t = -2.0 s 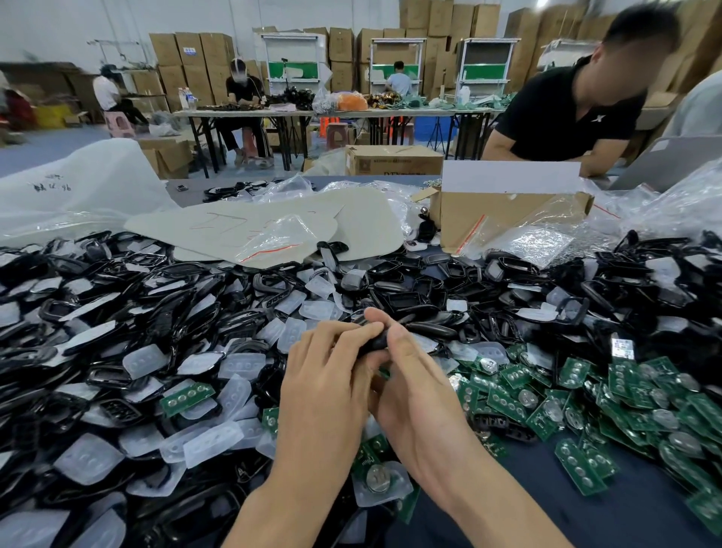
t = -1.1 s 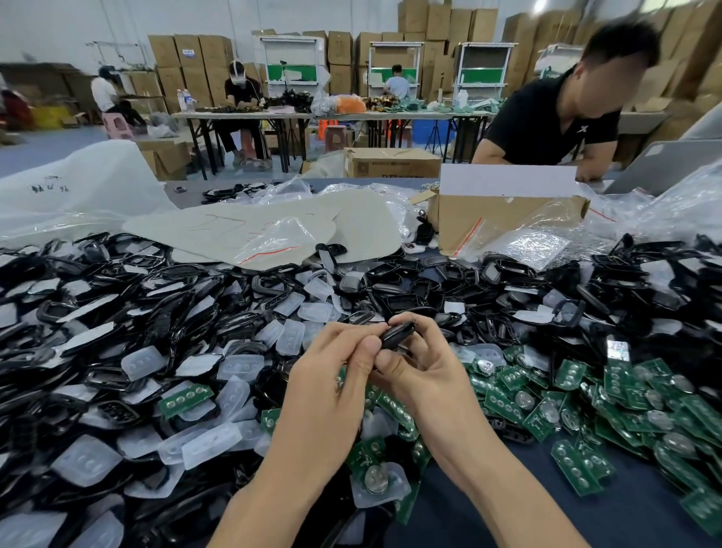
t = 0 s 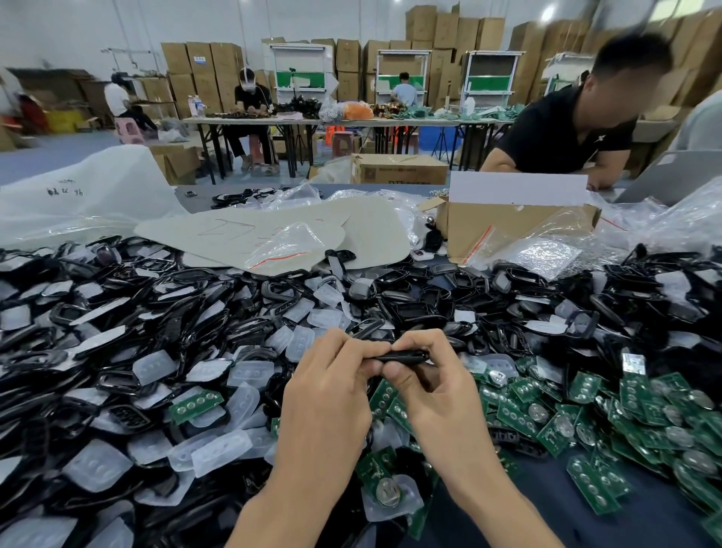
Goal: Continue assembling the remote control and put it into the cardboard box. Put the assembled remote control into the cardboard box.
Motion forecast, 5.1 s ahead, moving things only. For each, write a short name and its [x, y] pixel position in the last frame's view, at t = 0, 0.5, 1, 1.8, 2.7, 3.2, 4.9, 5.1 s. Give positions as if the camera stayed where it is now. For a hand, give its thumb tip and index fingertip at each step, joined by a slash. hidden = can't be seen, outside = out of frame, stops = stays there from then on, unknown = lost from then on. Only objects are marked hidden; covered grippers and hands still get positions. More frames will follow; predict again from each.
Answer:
black remote control: [399, 356] [391, 343] [393, 351] [382, 337] [388, 343] [429, 347] hidden hidden
left hand: [364, 358]/[381, 343] [368, 351]/[377, 334] [383, 361]/[386, 341] [369, 344]/[386, 332] [359, 357]/[384, 327] [425, 357]/[439, 331] outside [641, 546]/[634, 484]
right hand: [381, 361]/[387, 350] [405, 341]/[390, 314] [417, 340]/[377, 327] [410, 336]/[383, 314] [403, 342]/[358, 343] [452, 332]/[404, 342] outside outside

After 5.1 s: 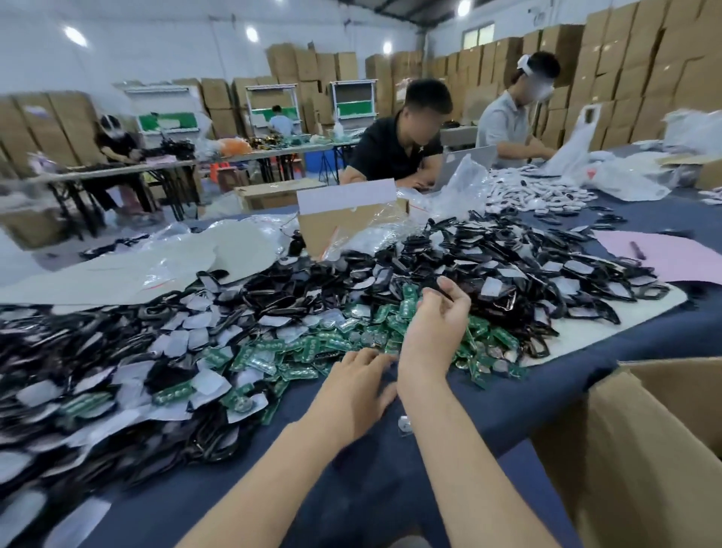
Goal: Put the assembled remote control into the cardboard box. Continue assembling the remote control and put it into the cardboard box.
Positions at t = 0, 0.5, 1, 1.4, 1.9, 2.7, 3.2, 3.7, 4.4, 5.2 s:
green circuit board: hidden hidden hidden [86, 328] [8, 333] [81, 370] [122, 391] stops
black remote shell half with translucent button pad: hidden hidden hidden hidden hidden hidden hidden hidden [22, 269] [268, 413]
left hand: [391, 379]/[394, 352] [332, 333]/[340, 339] [89, 306]/[92, 315] [69, 330]/[89, 332] [11, 332]/[1, 322] outside outside outside [7, 269]/outside [246, 405]/[246, 414]
right hand: [433, 293]/[436, 278] [336, 262]/[328, 248] [226, 311]/[225, 296] [206, 334]/[211, 320] [64, 328]/[69, 319] outside outside [22, 303]/[18, 301] [41, 278]/[42, 281] [260, 319]/[263, 333]

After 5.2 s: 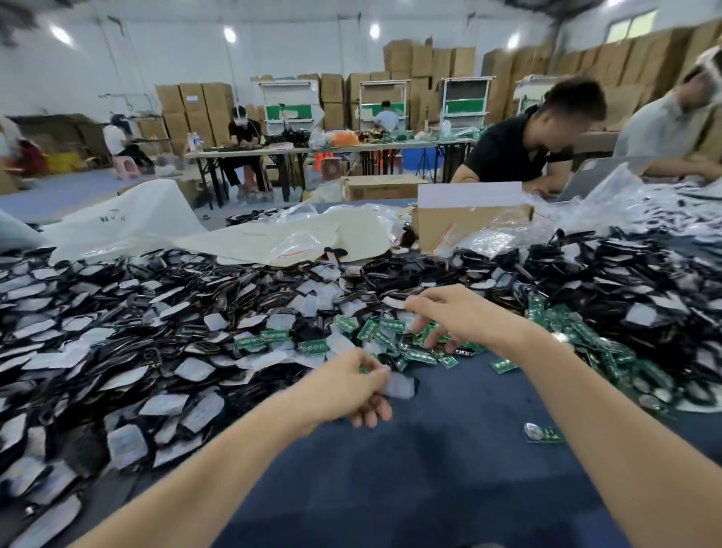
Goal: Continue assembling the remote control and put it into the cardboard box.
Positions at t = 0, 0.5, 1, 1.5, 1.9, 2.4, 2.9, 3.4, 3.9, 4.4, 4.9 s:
green circuit board: [312, 346] [312, 346] [298, 322] [305, 276] [354, 294] [354, 300] [358, 304] [357, 299] [357, 299] [367, 300] [399, 292]
black remote shell half with translucent button pad: [396, 385] [391, 423] stops
black remote shell half: hidden hidden [311, 330] [326, 301] [380, 301] [363, 293] [362, 296] [358, 291] [359, 291] [370, 294] [398, 294]
left hand: [384, 373]/[383, 380] [315, 333]/[310, 321] [289, 320]/[291, 317] [292, 276]/[295, 273] [344, 291]/[344, 283] [345, 296]/[345, 290] [350, 299]/[350, 292] [350, 296]/[341, 293] [352, 295]/[345, 285] [353, 295]/[351, 292] [398, 420]/[399, 407]
right hand: [406, 298]/[404, 311] [404, 299]/[392, 298] [329, 299]/[328, 301] [326, 297]/[327, 300] [377, 299]/[367, 299] [366, 309]/[357, 288] [360, 310]/[351, 290] [356, 305]/[349, 288] [359, 307]/[351, 289] [365, 303]/[359, 292] [397, 289]/[398, 285]

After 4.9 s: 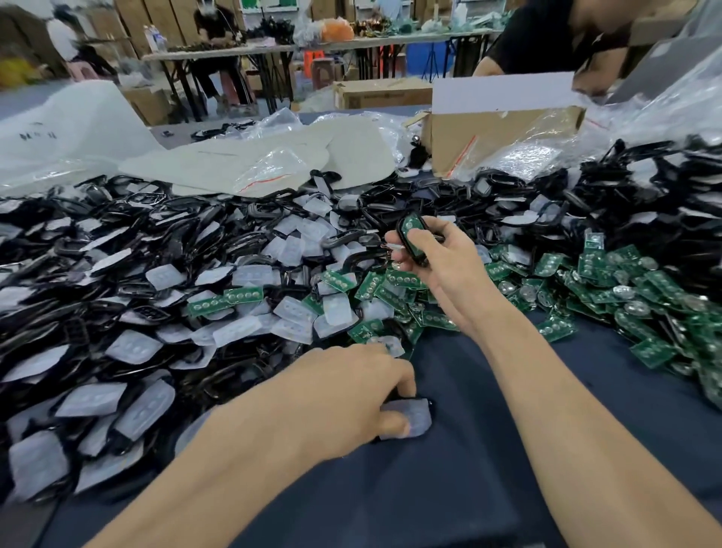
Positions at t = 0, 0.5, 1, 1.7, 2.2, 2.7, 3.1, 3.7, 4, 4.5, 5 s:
green circuit board: [413, 234] [415, 242] [405, 250] [389, 262] [388, 243] [400, 234] [391, 250] [384, 250] [380, 247] hidden hidden
black remote shell half with translucent button pad: [405, 418] [392, 246] [384, 250] [336, 230] [302, 215] [348, 230] [363, 241] [368, 239] [367, 240] [381, 240] [379, 243]
black remote shell half: [413, 238] [417, 249] [416, 233] [389, 258] [392, 239] [404, 230] [392, 245] [386, 248] [382, 245] [389, 231] hidden
left hand: [414, 417]/[413, 395] [397, 242]/[397, 236] [388, 247]/[400, 226] [345, 225]/[353, 242] [307, 213]/[315, 203] [348, 231]/[346, 212] [362, 245]/[361, 219] [362, 246]/[361, 214] [353, 255]/[362, 211] [369, 259]/[384, 210] [379, 253]/[378, 222]
right hand: [410, 229]/[411, 223] [409, 241]/[394, 218] [393, 224]/[385, 221] [374, 244]/[368, 224] [372, 250]/[364, 229] [379, 236]/[379, 244] [369, 253]/[363, 270] [367, 256]/[356, 262] [366, 250]/[350, 255] [363, 239]/[351, 247] [379, 220]/[357, 247]

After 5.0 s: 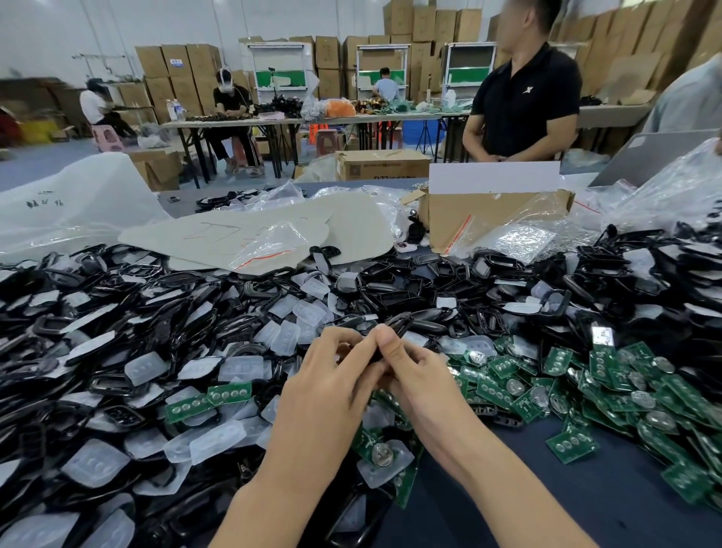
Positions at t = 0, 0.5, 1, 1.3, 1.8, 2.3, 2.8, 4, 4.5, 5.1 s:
black remote shell half: hidden hidden hidden [388, 339] [386, 340] [389, 345] [383, 346] [379, 347] [372, 341] [372, 347]
left hand: [379, 358]/[378, 322] [367, 352]/[375, 323] [371, 348]/[369, 340] [355, 329]/[362, 340] [346, 324]/[366, 348] [362, 338]/[365, 333] [358, 340]/[363, 340] [356, 348]/[366, 340] [358, 338]/[368, 324] [376, 346]/[381, 319]
right hand: [379, 325]/[355, 345] [381, 327]/[357, 341] [381, 323]/[350, 344] [375, 328]/[360, 326] [366, 344]/[358, 315] [388, 330]/[377, 319] [379, 339]/[372, 326] [368, 346]/[367, 333] [380, 335]/[364, 316] [386, 333]/[339, 331]

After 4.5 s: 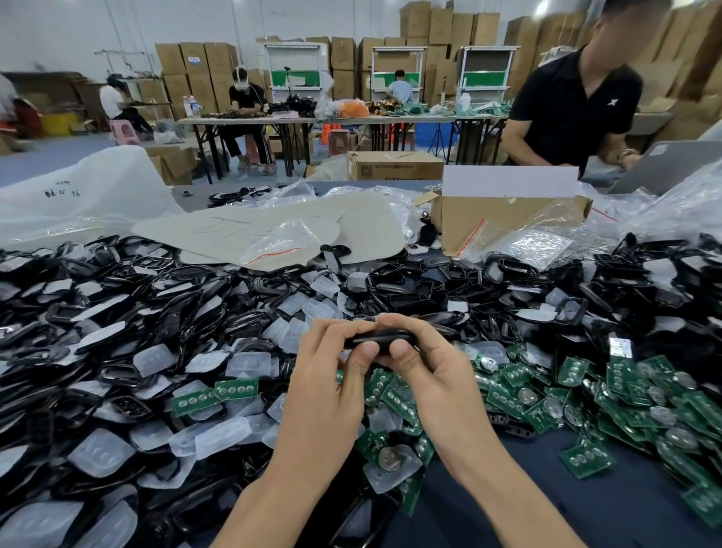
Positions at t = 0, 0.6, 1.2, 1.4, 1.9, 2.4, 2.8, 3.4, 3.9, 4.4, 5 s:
black remote shell half with translucent button pad: [381, 338] [381, 345] [379, 346] [379, 345] [375, 349] [365, 346] [356, 343] [384, 333] [380, 337] [374, 337] [379, 343]
black remote shell half: [384, 342] [383, 348] [381, 349] [381, 349] [377, 351] [368, 348] [361, 346] [386, 337] [382, 341] [377, 341] [382, 346]
left hand: [369, 339]/[379, 324] [387, 348]/[393, 320] [366, 354]/[392, 327] [364, 354]/[392, 326] [390, 349]/[398, 323] [381, 345]/[398, 325] [345, 318]/[360, 322] [381, 338]/[389, 314] [366, 346]/[384, 324] [361, 346]/[375, 326] [364, 358]/[381, 310]
right hand: [391, 337]/[376, 317] [397, 335]/[349, 331] [396, 341]/[348, 336] [394, 343]/[345, 336] [393, 338]/[352, 332] [390, 342]/[349, 334] [363, 355]/[344, 342] [389, 338]/[385, 318] [385, 341]/[383, 326] [399, 327]/[361, 310] [374, 351]/[377, 303]

